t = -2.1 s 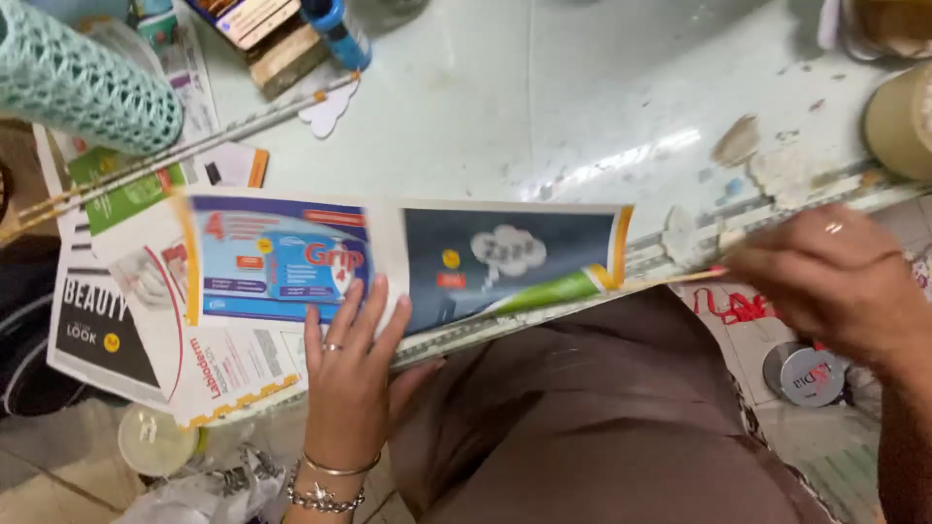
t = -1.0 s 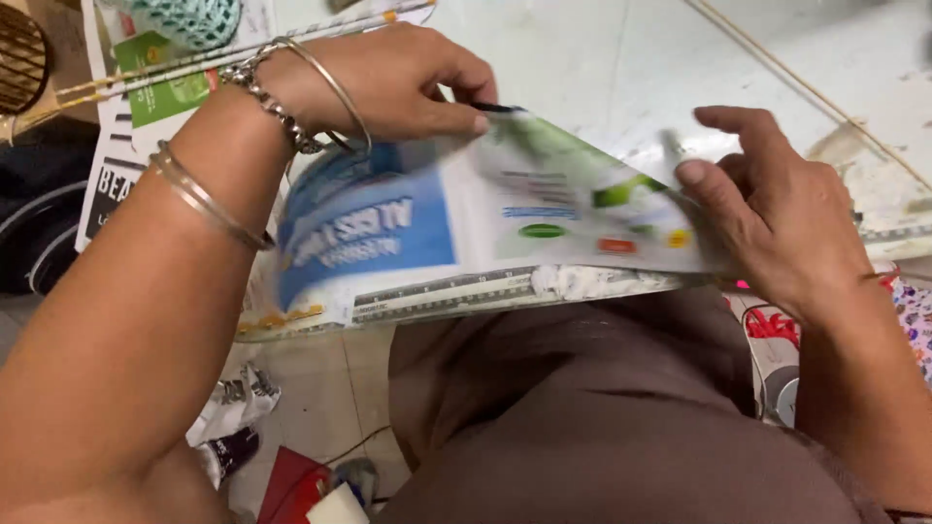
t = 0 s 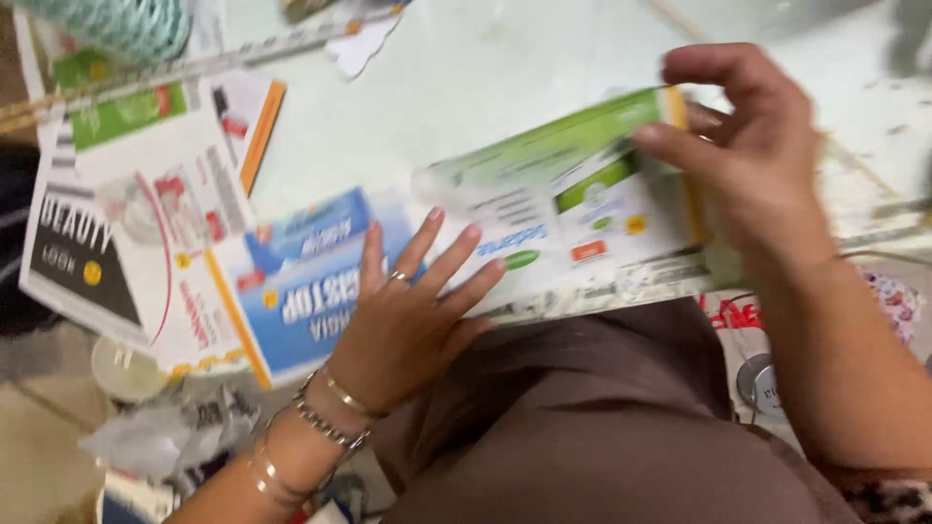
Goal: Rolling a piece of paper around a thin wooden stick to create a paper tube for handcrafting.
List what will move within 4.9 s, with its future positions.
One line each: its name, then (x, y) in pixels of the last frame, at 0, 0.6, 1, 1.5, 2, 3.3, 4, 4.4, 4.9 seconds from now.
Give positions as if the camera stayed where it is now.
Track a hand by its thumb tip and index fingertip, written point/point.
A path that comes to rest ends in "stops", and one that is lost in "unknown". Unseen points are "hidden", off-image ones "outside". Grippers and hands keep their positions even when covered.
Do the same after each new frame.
printed flyer paper strip: (444, 233) (424, 235) (420, 236) (402, 236) (431, 271) (425, 260) (429, 267) (447, 275) (427, 252)
black hair tie: outside outside outside outside outside outside (494, 35) (221, 16) (221, 16)
left hand: (491, 322)/(499, 270) (534, 224)/(527, 168) (549, 225)/(553, 153) (534, 246)/(527, 188) (576, 159)/(552, 144) (554, 143)/(576, 113) (580, 168)/(597, 158) (592, 134)/(589, 111) (590, 158)/(580, 134)
right hand: (638, 135)/(674, 67) (527, 74)/outside (498, 42)/outside (531, 255)/(543, 151) (545, 241)/(596, 136) (553, 235)/(562, 139) (480, 15)/(488, 6) unknown

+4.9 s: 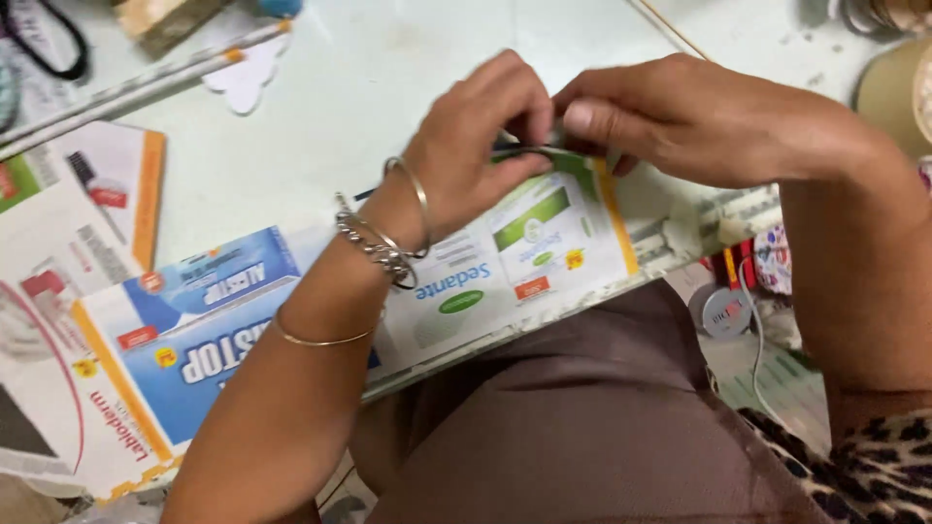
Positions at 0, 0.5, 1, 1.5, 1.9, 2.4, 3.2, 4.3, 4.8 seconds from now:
printed flyer paper strip: (390, 298) (404, 297) (404, 298) (347, 268) (375, 271) (380, 279) (371, 264) (357, 258) (339, 266)
left hand: (547, 160)/(537, 141) (551, 154)/(548, 148) (549, 164)/(558, 136) (535, 199)/(544, 123) (549, 221)/(556, 157) (564, 249)/(546, 175) (559, 222)/(526, 176) (471, 283)/(434, 213) (436, 266)/(390, 193)
right hand: (572, 119)/(555, 142) (576, 130)/(570, 121) (585, 115)/(598, 94) (560, 233)/(564, 118) (527, 59)/outside (463, 53)/outside (531, 262)/(505, 153) (583, 240)/(615, 126) (565, 283)/(551, 183)

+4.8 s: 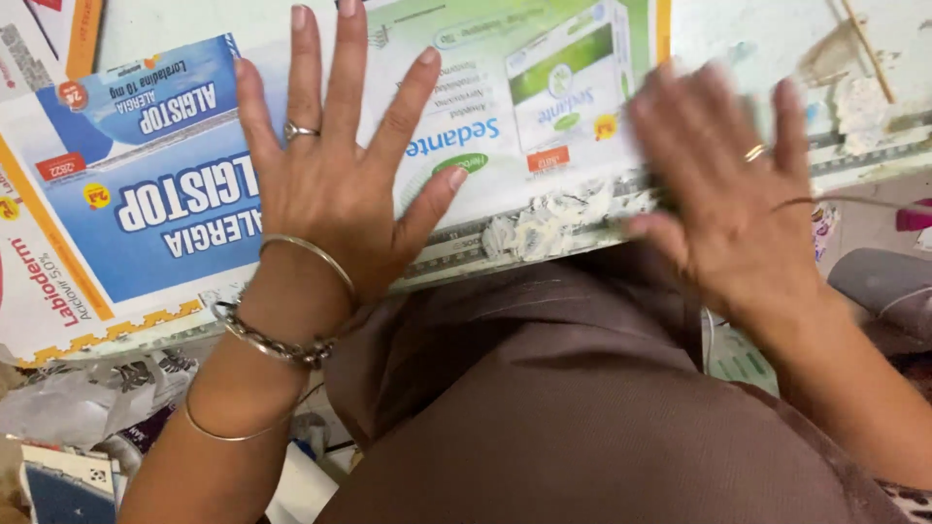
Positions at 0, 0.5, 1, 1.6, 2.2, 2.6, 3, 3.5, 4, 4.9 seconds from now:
printed flyer paper strip: (349, 131) (292, 91) (290, 79) (291, 87) (287, 98) (287, 94) (289, 94) (287, 103) (292, 98) (321, 88)
thin wooden stick: (856, 29) (856, 29) outside (732, 11) (713, 26) (724, 46) (729, 38) (718, 26) (718, 25) (746, 16)
left hand: (466, 165)/(433, 53) (432, 142)/outside (557, 110)/outside (543, 142)/(531, 128) (534, 132)/(513, 137) (548, 156)/(510, 149) (537, 121)/(516, 151) (545, 124)/(528, 150) (519, 120)/(511, 143) (564, 95)/(579, 95)
right hand: (613, 220)/(627, 97) (746, 16)/outside outside (692, 43)/(653, 54) (669, 103)/(616, 105) (619, 77)/(639, 70) (616, 156)/(623, 156) (596, 103)/(597, 91) (584, 94)/(605, 81) (613, 84)/(614, 72)

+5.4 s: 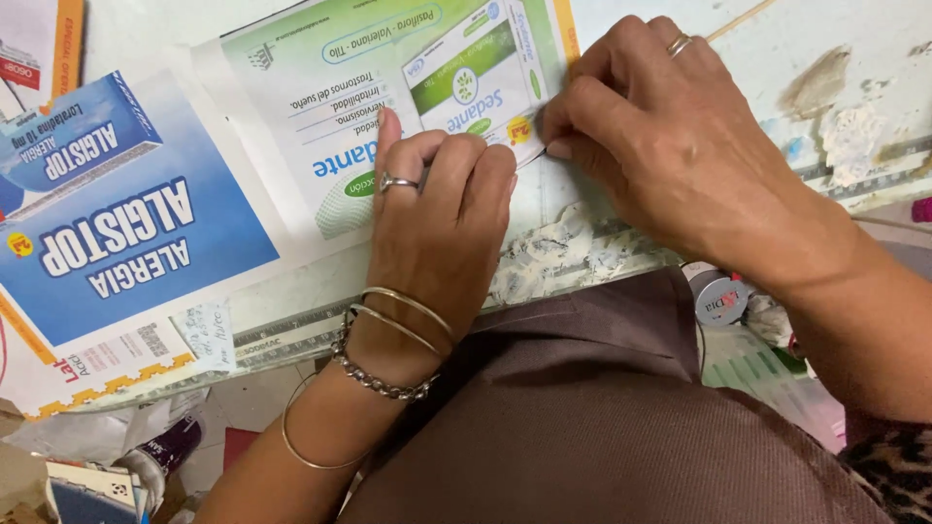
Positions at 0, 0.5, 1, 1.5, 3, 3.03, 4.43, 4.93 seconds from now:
printed flyer paper strip: (255, 157) (258, 152) (261, 152) (256, 152) (266, 139) stops
thin wooden stick: (677, 61) (678, 62) (677, 65) (665, 68) (652, 72) (653, 72) (659, 58) (633, 85)
left hand: (498, 155)/(499, 170) (479, 171)/(497, 179) (491, 197)/(506, 170) (489, 187)/(505, 180) (495, 153)/(517, 183) (496, 153)/(515, 186) (505, 152)/(538, 131) (505, 158)/(535, 133)
right hand: (555, 127)/(555, 118) (557, 117)/(578, 109) (552, 127)/(574, 120) (549, 132)/(567, 117) (559, 127)/(586, 120) (559, 127)/(587, 118) unknown

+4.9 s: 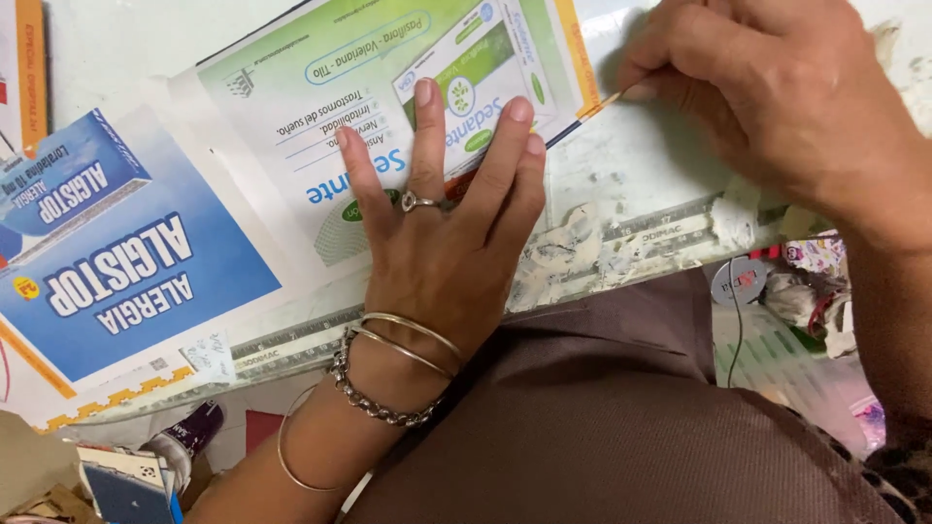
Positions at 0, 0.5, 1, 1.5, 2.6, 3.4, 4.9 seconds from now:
printed flyer paper strip: (245, 178) (239, 178) (232, 184) (233, 180) (226, 175) (224, 176) (217, 176)
thin wooden stick: (641, 82) (642, 66) (622, 72) (613, 65) (580, 60) (561, 49) (567, 41)
left hand: (502, 168)/(533, 142) (497, 175)/(524, 139) (496, 197)/(456, 98) (460, 178)/(448, 83) (409, 155)/(400, 61) (427, 151)/(387, 53) (426, 147)/(396, 60)
right hand: (637, 53)/(635, 67) (560, 187)/(530, 134) (531, 198)/(516, 148) (517, 210)/(502, 142) (504, 209)/(474, 143) (477, 208)/(449, 128) unknown

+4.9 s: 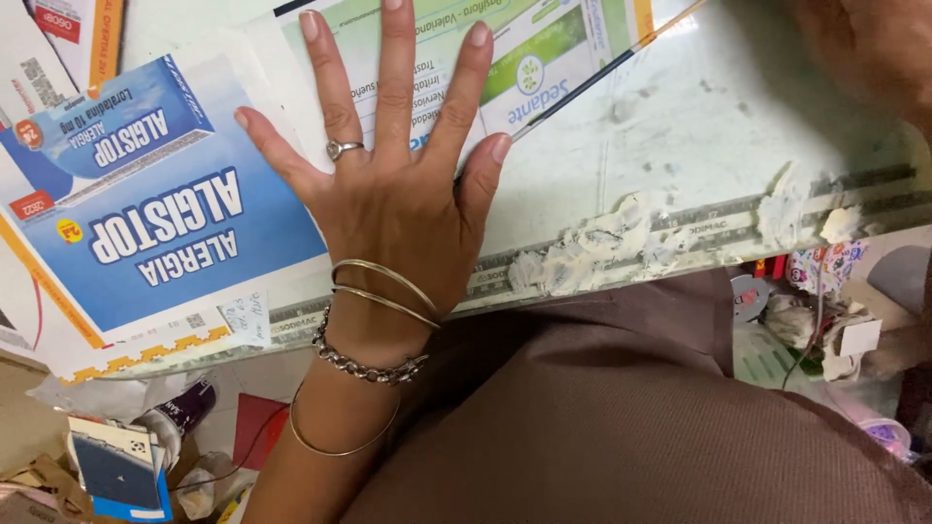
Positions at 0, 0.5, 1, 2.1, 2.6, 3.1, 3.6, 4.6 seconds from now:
printed flyer paper strip: (303, 131) (303, 131) (307, 131) (310, 129) (327, 125) (304, 135) (317, 123) (305, 156)
thin wooden stick: (667, 25) (665, 21) (653, 24) (619, 14) (598, 26) hidden hidden hidden
left hand: (507, 121)/(488, 32) (506, 123)/(488, 28) (467, 115)/(453, 19) (414, 110)/(404, 17) (348, 132)/(338, 22) (191, 126)/(270, 19) (315, 202)/(286, 135) (312, 259)/(291, 243)

